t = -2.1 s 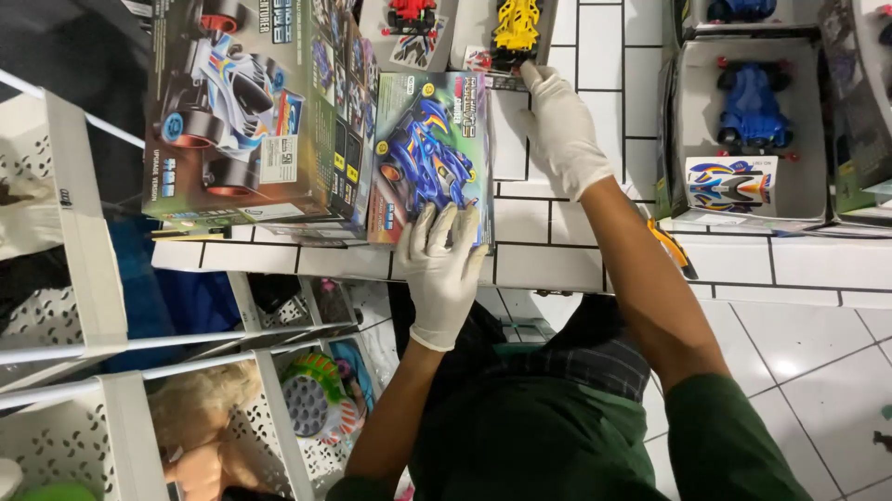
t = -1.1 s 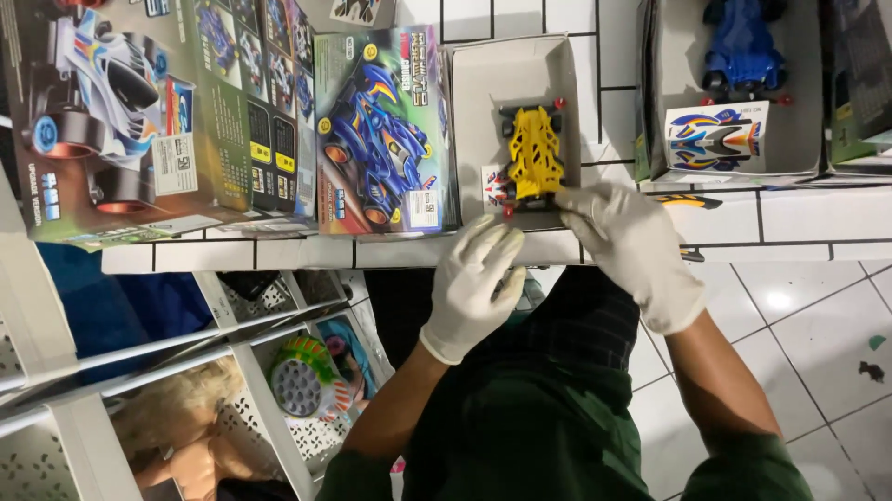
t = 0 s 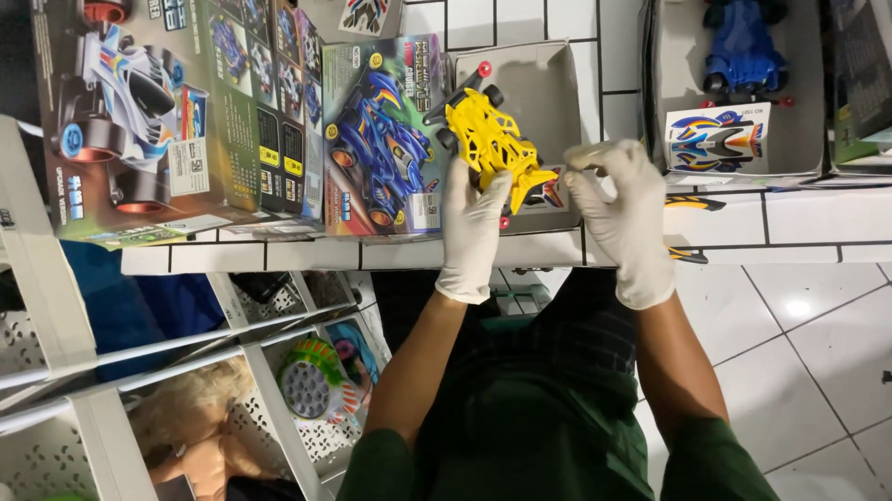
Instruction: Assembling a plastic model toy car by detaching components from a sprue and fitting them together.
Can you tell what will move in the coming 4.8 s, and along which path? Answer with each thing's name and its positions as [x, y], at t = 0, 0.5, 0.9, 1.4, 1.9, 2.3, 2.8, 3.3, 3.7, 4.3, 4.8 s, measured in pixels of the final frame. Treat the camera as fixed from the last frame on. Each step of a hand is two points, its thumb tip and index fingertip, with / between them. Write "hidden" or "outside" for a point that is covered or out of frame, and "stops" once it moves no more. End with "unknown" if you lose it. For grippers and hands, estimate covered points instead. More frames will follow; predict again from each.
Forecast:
yellow toy car body shell: [488, 139] [495, 137] [479, 132] [477, 133] [492, 128] [525, 185] [528, 183] [536, 179] [503, 138] [467, 129] [467, 130]
black toy car chassis: [478, 136] [485, 132] [469, 129] [466, 136] [480, 138] [511, 182] [516, 182] [526, 175] [483, 142] [458, 136] [455, 137]
yellow rear spoiler: [528, 185] [530, 185] [524, 167] [528, 152] [528, 177] hidden hidden hidden [530, 195] [524, 166] [517, 170]
left hand: [512, 168]/[484, 138] [513, 172]/[490, 143] [506, 158]/[466, 126] [515, 151]/[462, 121] [510, 163]/[472, 122] [525, 217]/[506, 174] [528, 219]/[507, 176] [525, 216]/[513, 176] [516, 171]/[495, 148] [502, 158]/[452, 124] [499, 161]/[453, 123]
right hand: [563, 174]/[572, 160] [546, 187]/[553, 172] [543, 191]/[548, 183] [529, 196]/[535, 193] [552, 173]/[556, 161] [557, 110]/[560, 120] [546, 131]/[550, 125] [562, 117]/[570, 136] [568, 138]/[570, 130] [525, 180]/[530, 178] [562, 172]/[559, 175]

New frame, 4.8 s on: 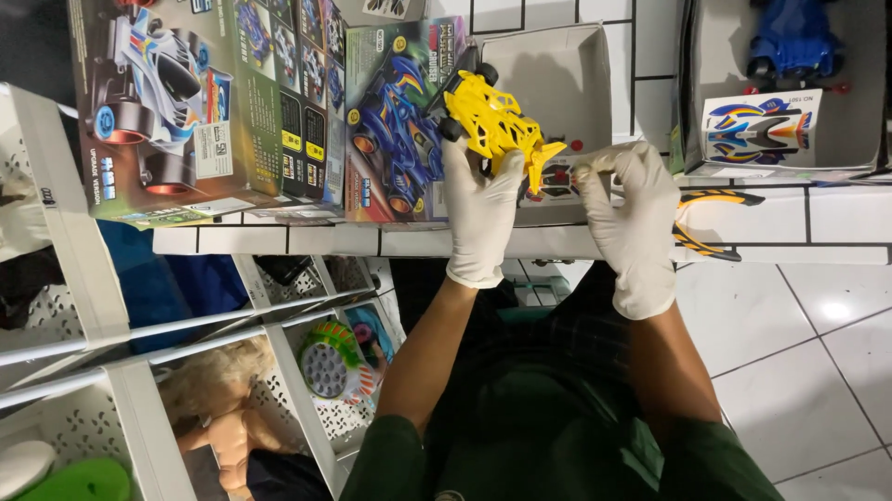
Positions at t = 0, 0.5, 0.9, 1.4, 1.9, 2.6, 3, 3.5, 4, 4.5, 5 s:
yellow toy car body shell: [492, 120] [516, 123] [537, 133] [518, 130] [517, 147] [545, 157] stops
black toy car chassis: [479, 127] [495, 127] [522, 130] [503, 128] [500, 130] [511, 149] [525, 150] [518, 155] [533, 157] [522, 160] [558, 148]
small silver motor: hidden hidden hidden hidden hidden [522, 193] [529, 210] [532, 195] [548, 201] [543, 202] [577, 192]
yellow rear spoiler: [542, 161] [533, 183] [554, 183] [579, 176] hidden hidden hidden hidden hidden hidden hidden
left hand: [524, 152]/[478, 112] [524, 150]/[498, 133] [535, 154]/[526, 137] [519, 151]/[506, 133] [518, 162]/[492, 131] [482, 175]/[483, 145] [502, 174]/[505, 145] [484, 170]/[491, 144] [559, 201]/[533, 170] [558, 199]/[527, 175] [534, 229]/[534, 227]
right hand: [589, 165]/[585, 168] [550, 186]/[567, 177] [551, 201]/[562, 198] [566, 187]/[569, 163] [527, 211]/[552, 136] [552, 183]/[553, 148] [533, 175]/[557, 192] [587, 166]/[581, 140] [574, 185]/[583, 184] [575, 192]/[560, 190] [600, 173]/[592, 185]

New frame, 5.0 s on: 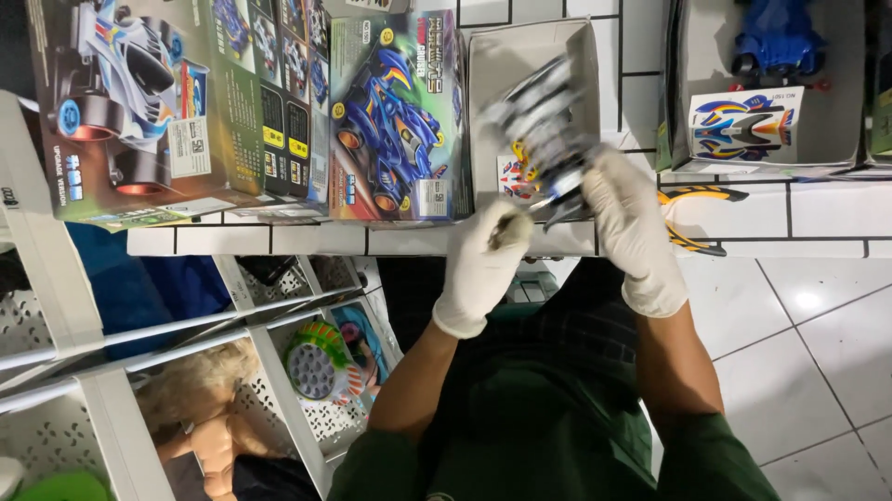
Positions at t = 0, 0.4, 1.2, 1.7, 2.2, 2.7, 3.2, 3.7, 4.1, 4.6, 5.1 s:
black toy car chassis: [545, 136] [548, 126] [571, 100] [553, 129] [542, 117] [506, 126] stops
small silver motor: [564, 182] [560, 175] [578, 150] hidden hidden hidden hidden hidden hidden hidden [502, 163]
small black wheel: hidden hidden hidden [590, 107] [597, 160] [574, 170] [570, 173] [568, 176] [567, 179] [565, 181] hidden
left hand: [521, 220]/[522, 218] [523, 206]/[532, 209] [545, 176]/[531, 160] [536, 144]/[532, 127] [547, 142]/[520, 127] [564, 169]/[554, 158] [563, 175]/[549, 171] [528, 166]/[554, 150] [520, 177]/[539, 139] [560, 187]/[550, 176] [539, 187]/[537, 180]
right hand: [588, 162]/[580, 174] [586, 158]/[576, 177] [601, 140]/[592, 166] [600, 133]/[603, 123] [594, 159]/[596, 142] [567, 168]/[581, 156] [571, 173]/[578, 163] [578, 150]/[572, 142] [548, 192]/[555, 174] [567, 182]/[575, 173] [582, 148]/[577, 143]

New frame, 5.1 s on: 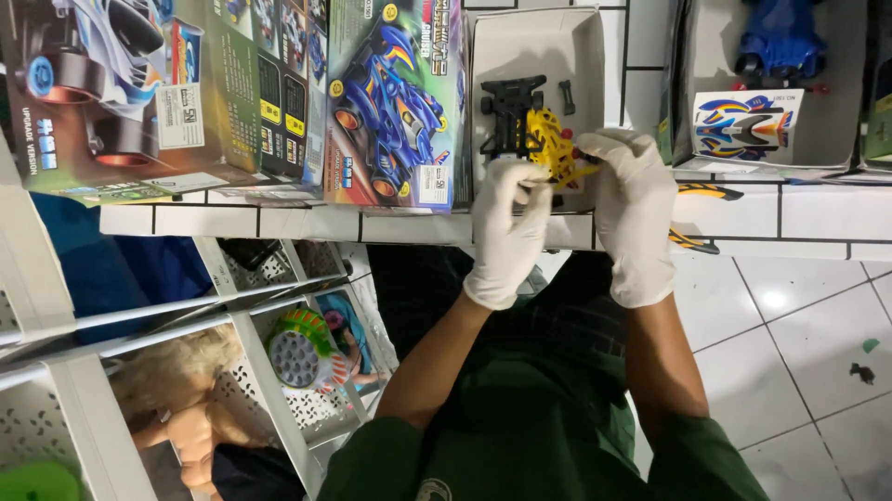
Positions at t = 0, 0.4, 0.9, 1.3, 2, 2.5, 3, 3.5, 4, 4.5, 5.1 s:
black toy car chassis: [511, 120] [513, 126] [538, 124] [530, 140] [526, 138] [538, 144] [544, 116] [542, 116] [546, 112] [520, 122] [520, 122]
small silver motor: [507, 157] [510, 161] [539, 156] [559, 174] [560, 161] [627, 160] [622, 161] [618, 162] [613, 163] [559, 161] [559, 169]
left hand: [544, 183]/[543, 176] [503, 195]/[509, 193] [506, 192]/[504, 179] [539, 159]/[529, 165] [532, 162]/[510, 149] [536, 154]/[534, 132] [538, 142]/[527, 123] [541, 145]/[529, 133] [569, 151]/[551, 134] [560, 170]/[561, 160] [571, 179]/[572, 165]
right hand: [587, 146]/[582, 140] [558, 118]/[539, 92] [567, 93]/[572, 84] [557, 117]/[557, 105] [544, 176]/[577, 153] [632, 146]/[623, 149] [567, 159]/[574, 140] [592, 156]/[597, 133] [588, 175]/[625, 96] [628, 220]/[638, 209] [654, 231]/[667, 210]

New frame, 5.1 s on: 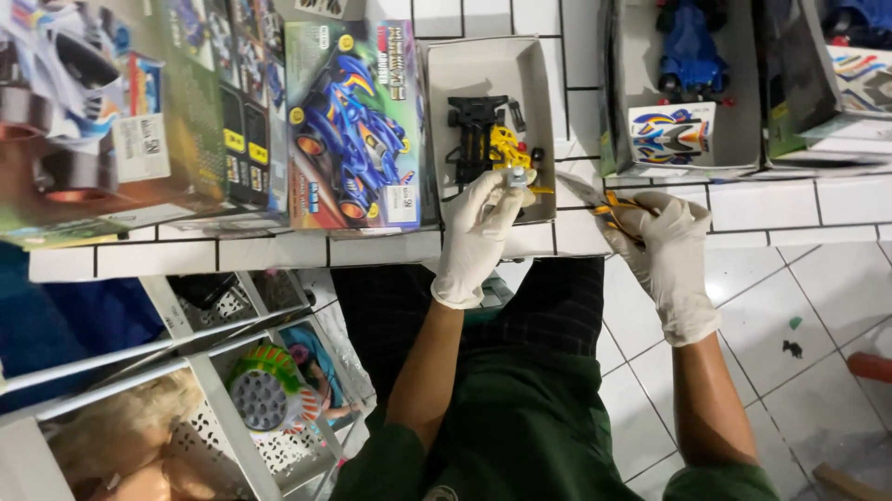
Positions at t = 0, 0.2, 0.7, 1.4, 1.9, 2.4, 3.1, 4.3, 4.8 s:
black toy car chassis: [475, 138] [475, 138] [475, 138] [475, 138] [475, 138] [477, 123] [516, 128] [496, 163] [504, 155]
orange and black pliers: [616, 212] [622, 222] [592, 220] [572, 237] [563, 237] [606, 188] [625, 200] stops
small silver motor: [517, 177] [507, 179] [515, 194] [517, 212] hidden hidden hidden hidden hidden
left hand: [528, 187]/[527, 174] [510, 186]/[508, 174] [522, 200]/[522, 196] [528, 206]/[535, 201] [519, 172]/[527, 174] [528, 158]/[514, 127] [532, 174]/[491, 107] [482, 150]/[474, 153] [450, 133]/[452, 109]
right hand: [604, 232]/[613, 212] [629, 233]/[638, 231] [586, 237]/[596, 238] [563, 251]/[581, 250] [548, 255]/[558, 258] [582, 229]/[594, 206] [565, 163]/[568, 144] [597, 110]/[607, 97] [506, 96]/[510, 98]

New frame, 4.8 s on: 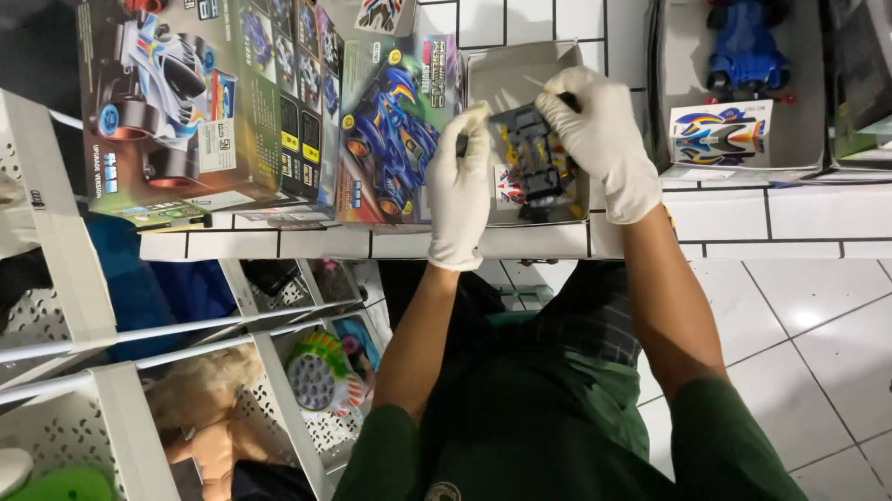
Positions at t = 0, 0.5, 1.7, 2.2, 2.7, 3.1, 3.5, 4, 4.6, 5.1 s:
black toy car chassis: [531, 154] [504, 149] stops
small black wheel: [567, 102] [555, 129] hidden [546, 197] [551, 194] [561, 196] hidden hidden hidden hidden
left hand: [482, 134]/[486, 112] [529, 172]/[519, 155] [544, 216]/[531, 190] [534, 203]/[526, 199] [537, 202]/[535, 198] [546, 202]/[544, 197] [521, 202]/[533, 162] [524, 209]/[516, 195] [536, 206]/[534, 204] [525, 198]/[528, 195]
right hand: [543, 98]/[547, 100] [559, 134]/[543, 117] [561, 162]/[570, 136] [534, 191]/[549, 178] [548, 191]/[560, 190] [558, 191]/[571, 191] [582, 166]/[569, 159] [530, 213]/[535, 196] [557, 202]/[558, 197] [588, 168]/[563, 163]

